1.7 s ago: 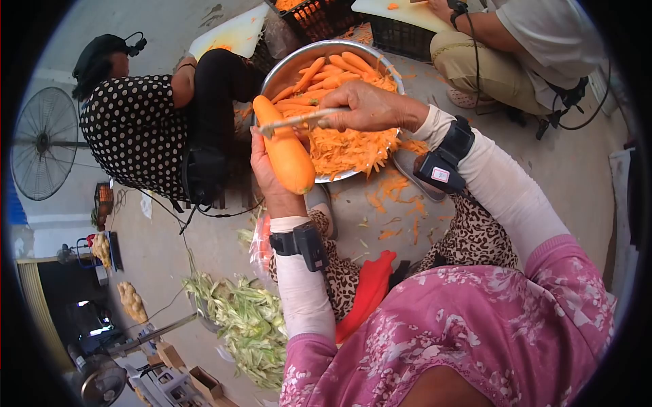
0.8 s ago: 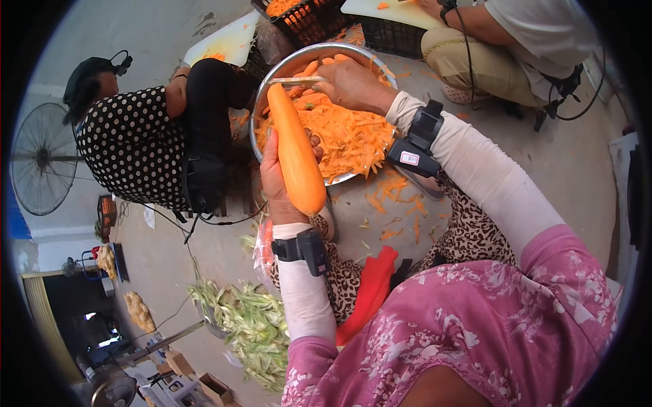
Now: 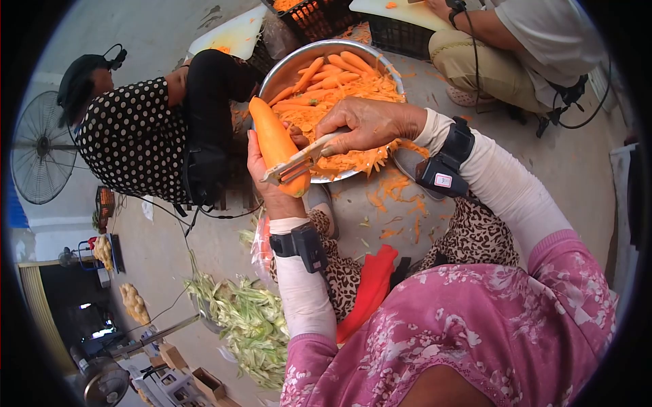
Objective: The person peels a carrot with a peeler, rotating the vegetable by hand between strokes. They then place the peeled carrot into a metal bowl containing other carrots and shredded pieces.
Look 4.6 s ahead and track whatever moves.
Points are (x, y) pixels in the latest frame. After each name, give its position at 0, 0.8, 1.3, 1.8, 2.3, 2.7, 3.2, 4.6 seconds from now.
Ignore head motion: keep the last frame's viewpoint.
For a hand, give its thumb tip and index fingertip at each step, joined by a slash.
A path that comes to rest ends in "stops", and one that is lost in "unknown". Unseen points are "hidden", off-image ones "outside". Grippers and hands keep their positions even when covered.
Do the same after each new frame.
large orange carrot: (278, 147) (296, 144) (277, 148) (284, 150) (291, 146) (301, 140) (306, 141) (307, 141)
metal vegetable peeler: (305, 159) (320, 74) (302, 154) (294, 121) (317, 73) (291, 92) (291, 88) (307, 75)
left hand: (248, 131)/(278, 119) (267, 126)/(297, 113) (242, 130)/(276, 113) (255, 131)/(285, 123) (262, 124)/(288, 113) (272, 118)/(289, 106) (288, 118)/(289, 102) (283, 118)/(297, 109)
right hand: (328, 156)/(328, 151) (332, 80)/(345, 78) (329, 152)/(330, 149) (319, 128)/(318, 123) (331, 77)/(340, 80) (299, 113)/(298, 114) (306, 115)/(307, 115) (323, 94)/(326, 91)

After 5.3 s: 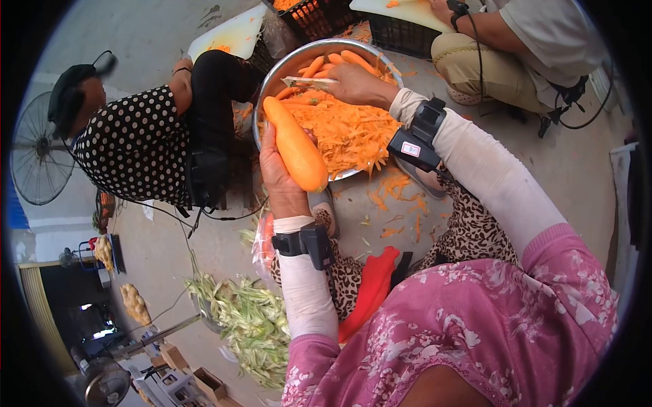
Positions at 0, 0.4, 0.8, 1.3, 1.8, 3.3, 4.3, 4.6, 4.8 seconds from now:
large orange carrot: (295, 146) (293, 146) (290, 147) (280, 148) (300, 153) (282, 155) (280, 151) (298, 150) (289, 148)
metal vegetable peeler: (310, 82) (308, 80) (305, 88) (296, 160) (292, 94) (288, 116) (295, 146) (305, 76) (316, 66)
left hand: (265, 124)/(287, 116) (262, 131)/(284, 119) (258, 129)/(287, 114) (247, 137)/(275, 125) (267, 130)/(298, 121) (247, 136)/(277, 121) (249, 138)/(278, 123) (269, 130)/(300, 120) (264, 130)/(295, 120)
right hand: (318, 86)/(326, 92) (318, 87)/(325, 91) (324, 96)/(336, 92) (318, 156)/(324, 151) (315, 100)/(315, 95) (312, 120)/(308, 115) (319, 144)/(321, 139) (324, 78)/(329, 73) (330, 73)/(338, 72)

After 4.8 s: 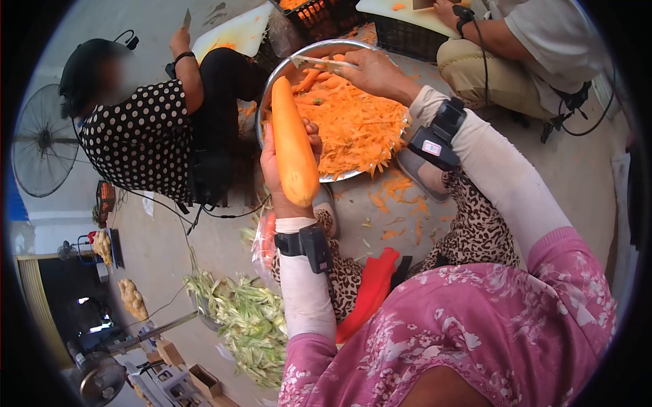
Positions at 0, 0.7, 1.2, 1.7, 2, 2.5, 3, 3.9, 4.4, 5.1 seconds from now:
large orange carrot: (293, 142) (281, 144) (279, 141) (307, 139) (290, 141) (288, 144) (301, 142) (302, 144) (308, 142) (307, 144)
metal vegetable peeler: (323, 63) (307, 152) (296, 142) (318, 70) (308, 97) (300, 137) (323, 66) (308, 132) (329, 69) (310, 102)
left hand: (269, 124)/(300, 114) (258, 128)/(281, 118) (254, 128)/(281, 117) (282, 118)/(310, 112) (265, 122)/(288, 114) (259, 130)/(286, 120) (273, 124)/(306, 116) (271, 128)/(298, 119) (277, 123)/(315, 118) (279, 125)/(308, 116)
right hand: (337, 70)/(345, 70) (330, 152)/(332, 149) (321, 145)/(321, 142) (333, 71)/(341, 70) (323, 102)/(327, 106) (330, 147)/(331, 142) (340, 75)/(348, 78) (337, 135)/(338, 129) (346, 75)/(352, 74) (333, 107)/(337, 107)

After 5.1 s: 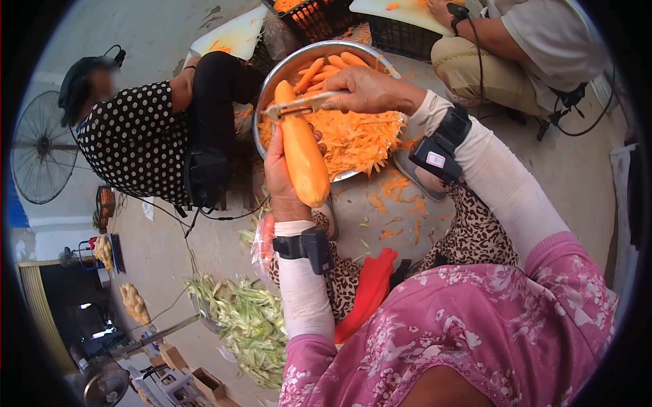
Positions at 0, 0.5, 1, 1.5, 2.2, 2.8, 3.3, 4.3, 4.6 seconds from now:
large orange carrot: (301, 146) (309, 143) (283, 142) (300, 147) (278, 146) (298, 150) (280, 148) (296, 147) (285, 149)
metal vegetable peeler: (303, 104) (332, 83) (315, 160) (302, 78) (313, 150) (301, 77) (303, 92) (327, 67) (313, 121)
left hand: (272, 128)/(301, 117) (282, 126)/(313, 117) (253, 130)/(287, 114) (272, 127)/(303, 118) (248, 130)/(284, 118) (276, 128)/(303, 112) (250, 134)/(276, 117) (269, 127)/(302, 109) (248, 138)/(285, 116)
right hand: (325, 108)/(330, 108) (343, 83)/(351, 79) (337, 156)/(339, 154) (322, 86)/(326, 81) (340, 151)/(340, 147) (322, 83)/(327, 81) (330, 101)/(334, 106) (338, 72)/(346, 72) (335, 122)/(338, 124)

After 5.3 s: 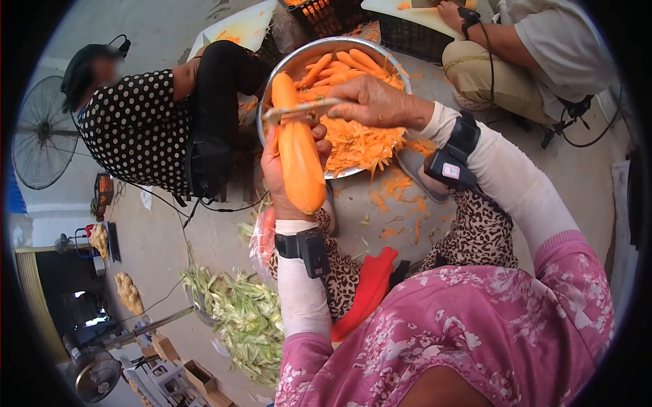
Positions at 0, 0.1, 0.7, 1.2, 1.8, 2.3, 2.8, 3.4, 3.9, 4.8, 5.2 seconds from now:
large orange carrot: (298, 146) (304, 146) (316, 139) (321, 144) (315, 149) (306, 149) (305, 147) (309, 142) (308, 137) (307, 110) (310, 101)
metal vegetable peeler: (304, 108) (310, 84) (310, 73) (303, 108) (327, 61) (328, 71) (318, 80) (301, 70) (322, 77) (315, 84) (313, 67)
left hand: (269, 124)/(300, 106) (276, 122)/(309, 106) (283, 117)/(314, 109) (291, 115)/(308, 109) (285, 121)/(314, 120) (282, 123)/(305, 121) (276, 123)/(301, 118) (281, 117)/(314, 114) (273, 116)/(305, 111) (273, 110)/(284, 100) (315, 126)/(302, 124)
right hand: (335, 116)/(334, 114) (333, 97)/(336, 97) (317, 94)/(317, 97) (322, 126)/(333, 128) (341, 82)/(345, 86) (338, 86)/(349, 75) (336, 93)/(345, 82) (315, 95)/(310, 89) (341, 91)/(344, 84) (329, 108)/(317, 107) (343, 89)/(319, 106)

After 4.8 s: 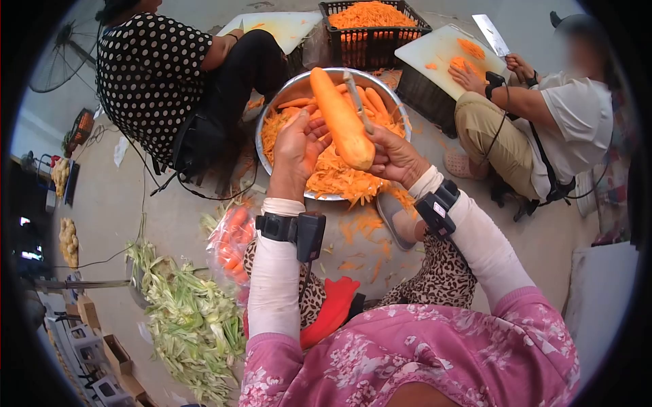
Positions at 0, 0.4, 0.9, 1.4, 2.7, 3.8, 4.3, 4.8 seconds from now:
large orange carrot: (341, 120) (346, 114) (346, 118) (331, 117) (330, 121) (326, 130) (316, 130) (313, 130)
metal vegetable peeler: (358, 102) (361, 87) (361, 87) (353, 89) (348, 95) (365, 94) (344, 104) (331, 154)
left hand: (304, 109)/(314, 106) (330, 140)/(317, 135) (297, 93)/(319, 92) (290, 94)/(308, 86) (308, 101)/(333, 99) (304, 115)/(332, 116) (293, 111)/(320, 110) (289, 113)/(320, 114)
right hand: (365, 125)/(347, 122) (380, 115)/(350, 122) (383, 113)/(349, 116) (377, 108)/(339, 119) (350, 127)/(348, 123) (371, 110)/(377, 109) (362, 111)/(359, 125) (352, 158)/(355, 162)

